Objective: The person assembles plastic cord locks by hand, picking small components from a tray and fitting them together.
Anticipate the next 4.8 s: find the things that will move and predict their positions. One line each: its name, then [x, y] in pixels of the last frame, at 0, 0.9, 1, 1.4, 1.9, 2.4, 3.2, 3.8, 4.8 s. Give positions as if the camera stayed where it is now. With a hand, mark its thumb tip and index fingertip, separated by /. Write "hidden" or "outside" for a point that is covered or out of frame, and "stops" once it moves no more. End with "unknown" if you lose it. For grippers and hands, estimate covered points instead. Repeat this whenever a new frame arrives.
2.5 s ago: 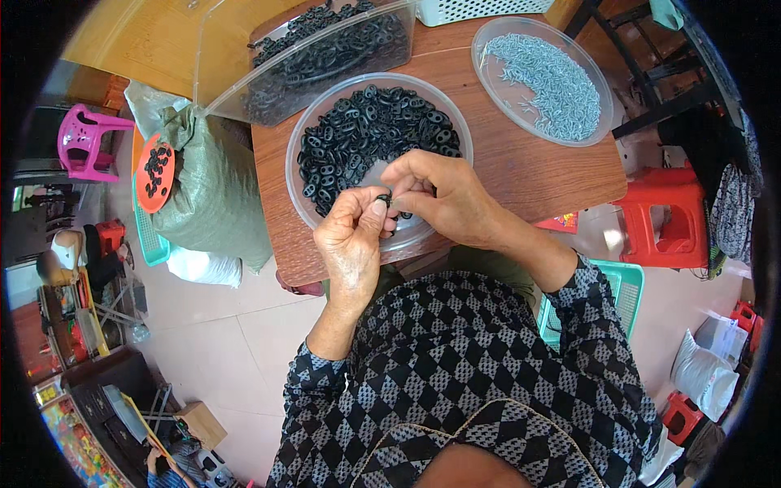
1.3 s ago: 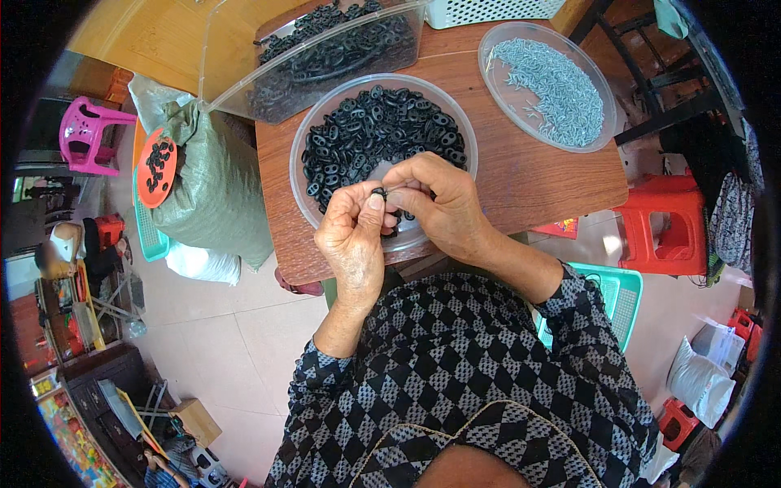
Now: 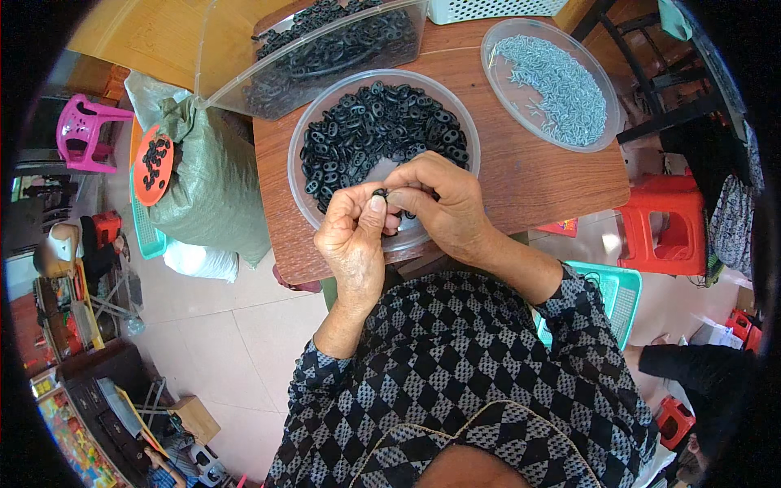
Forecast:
small black cord lock plunger: [379, 194] [366, 192] [366, 191] [370, 194] [356, 189] [357, 191] [363, 197] [364, 196] [374, 190]
left hand: [379, 197]/[380, 192] [364, 194]/[367, 185] [363, 194]/[366, 184] [371, 197]/[375, 190] [353, 190]/[356, 181] [354, 192]/[356, 183] [359, 200]/[361, 183] [364, 201]/[361, 182] [376, 193]/[370, 176]
right hand: [397, 200]/[398, 191] [390, 200]/[391, 191] [390, 197]/[392, 191] [386, 200]/[396, 200] [421, 180]/[417, 173] [419, 194]/[411, 185] [388, 180]/[380, 174] [385, 182]/[377, 177] [391, 191]/[387, 192]

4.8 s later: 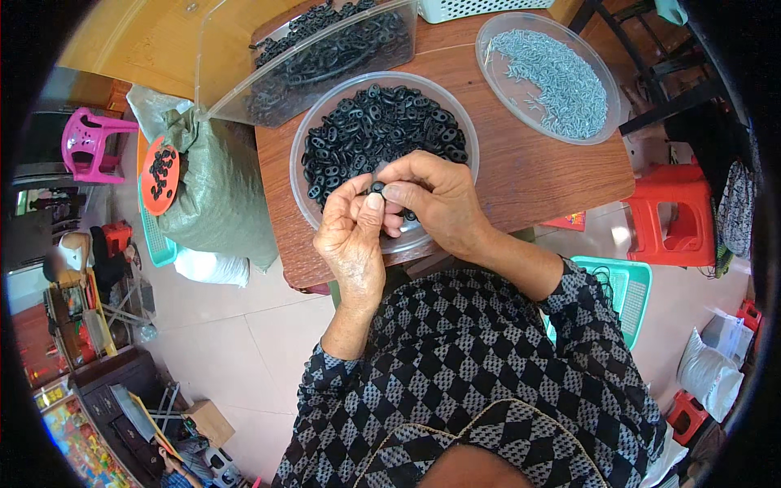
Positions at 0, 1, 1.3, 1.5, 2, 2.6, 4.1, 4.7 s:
black oval cord lock shell: [378, 188] [383, 191] [385, 195] [385, 198] [386, 196] [388, 203] hidden hidden
left hand: [375, 196]/[369, 179] [373, 204]/[371, 182] [379, 209]/[373, 187] [379, 210]/[373, 189] [381, 211]/[372, 182] [383, 217]/[372, 190] [373, 210]/[370, 194] [383, 206]/[388, 201]
right hand: [390, 193]/[386, 194] [397, 209]/[396, 188] [398, 210]/[399, 192] [396, 212]/[400, 197] [401, 208]/[397, 188] [395, 220]/[398, 195] outside [533, 80]/[529, 75]

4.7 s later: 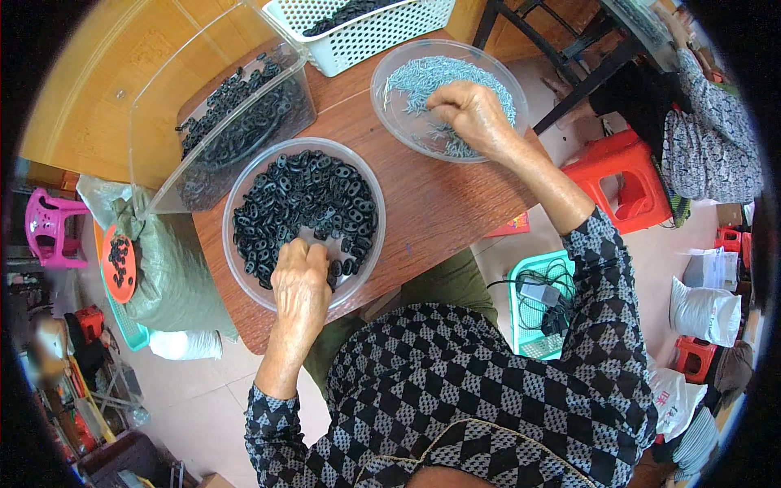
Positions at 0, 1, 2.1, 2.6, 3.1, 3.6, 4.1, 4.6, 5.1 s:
small black cord lock plunger: hidden [330, 278] [319, 264] [283, 249] [279, 255] [275, 261] [275, 264] [292, 264] [302, 265]
left hand: [317, 265]/[320, 259] [330, 283]/[323, 283] [319, 265]/[317, 264] [283, 251]/[280, 249] unknown
right hand: [437, 106]/[432, 102] [424, 118]/[428, 117] [429, 128]/[431, 135] [338, 232]/[344, 227] [347, 236]/[344, 234] [333, 251]/[329, 248] [323, 238]/[322, 235] [309, 260]/[303, 249] [314, 263]/[310, 253]

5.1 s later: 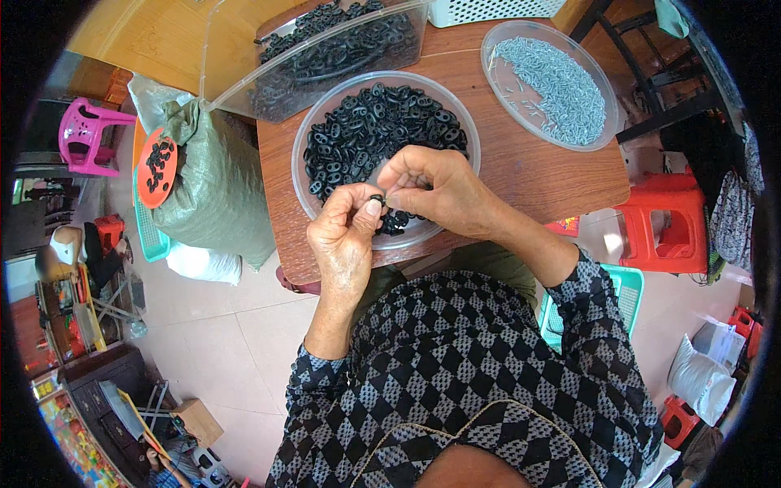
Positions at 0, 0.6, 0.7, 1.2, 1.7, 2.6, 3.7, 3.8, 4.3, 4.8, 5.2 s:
small black cord lock plunger: [376, 199] [374, 190] [370, 189] [360, 189] [354, 188] [349, 186] [363, 197] stops
tiny metal spring: [384, 199] [380, 189] [377, 188] [369, 188] [363, 186] [358, 182] [368, 190] [369, 190] [372, 194] hidden hidden
black oval cord lock shell: hidden hidden hidden hidden [385, 197] [374, 186] [378, 183] [377, 183] [377, 186] [377, 189] [374, 193]
left hand: [378, 202]/[379, 196] [375, 193]/[377, 188] [371, 190]/[373, 185] [357, 191]/[358, 183] [350, 190]/[351, 181] [344, 190]/[344, 181] [363, 200]/[359, 186] [363, 200]/[359, 186] [364, 202]/[362, 190] [364, 205]/[364, 194] [368, 204]/[360, 188]
right hand: [390, 200]/[389, 188] [388, 189]/[385, 178] [393, 188]/[390, 177] [417, 212]/[409, 202] [388, 207]/[388, 192] [385, 191]/[377, 176] [388, 187]/[379, 176] [389, 186]/[379, 177] [388, 193]/[378, 179] [388, 195]/[378, 182] [386, 198]/[375, 189]

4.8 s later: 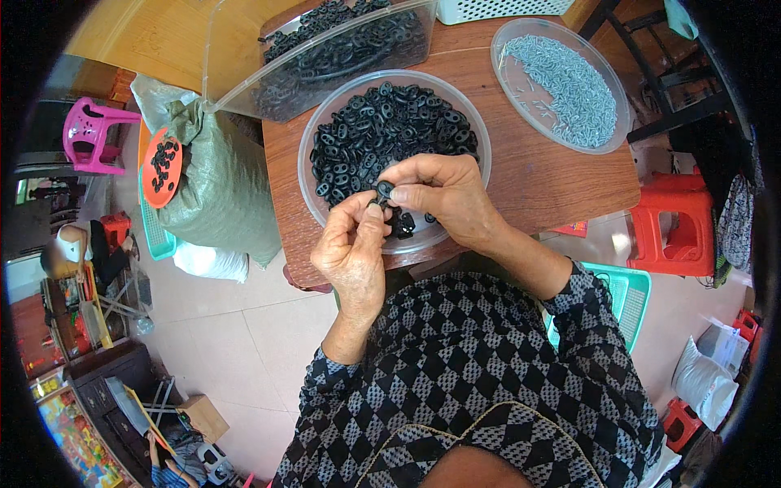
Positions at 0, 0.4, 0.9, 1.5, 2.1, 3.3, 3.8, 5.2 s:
left hand: [372, 207]/[371, 195] [376, 206]/[367, 190] [378, 204]/[368, 183] [377, 200]/[370, 180] [373, 201]/[370, 182] [381, 199]/[375, 180] [387, 204]/[379, 185] [374, 207]/[368, 186]
right hand: [396, 196]/[386, 184] [394, 200]/[382, 191] [395, 200]/[385, 192] [394, 212]/[389, 194] [399, 210]/[390, 187] [399, 211]/[389, 186] [396, 219]/[396, 190] [393, 220]/[389, 194]

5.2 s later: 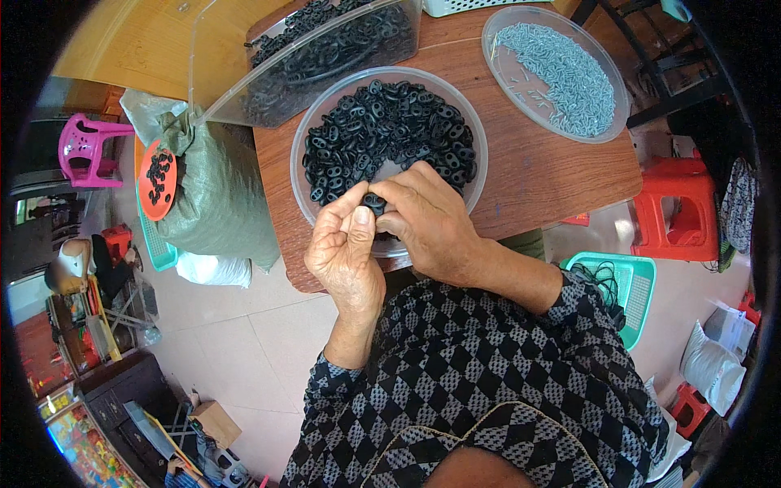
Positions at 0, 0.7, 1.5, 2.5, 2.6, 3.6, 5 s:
left hand: [365, 211]/[358, 190] [372, 223]/[365, 203] [375, 223]/[370, 198] [374, 193]/[374, 184] [372, 193]/[372, 183] [402, 185]/[394, 171] [409, 204]/[417, 195]
right hand: [386, 223]/[379, 197] [385, 225]/[385, 201] [391, 221]/[389, 199] [427, 130]/[426, 123] [424, 152]/[424, 146] [437, 160]/[442, 155] [445, 177]/[451, 174]

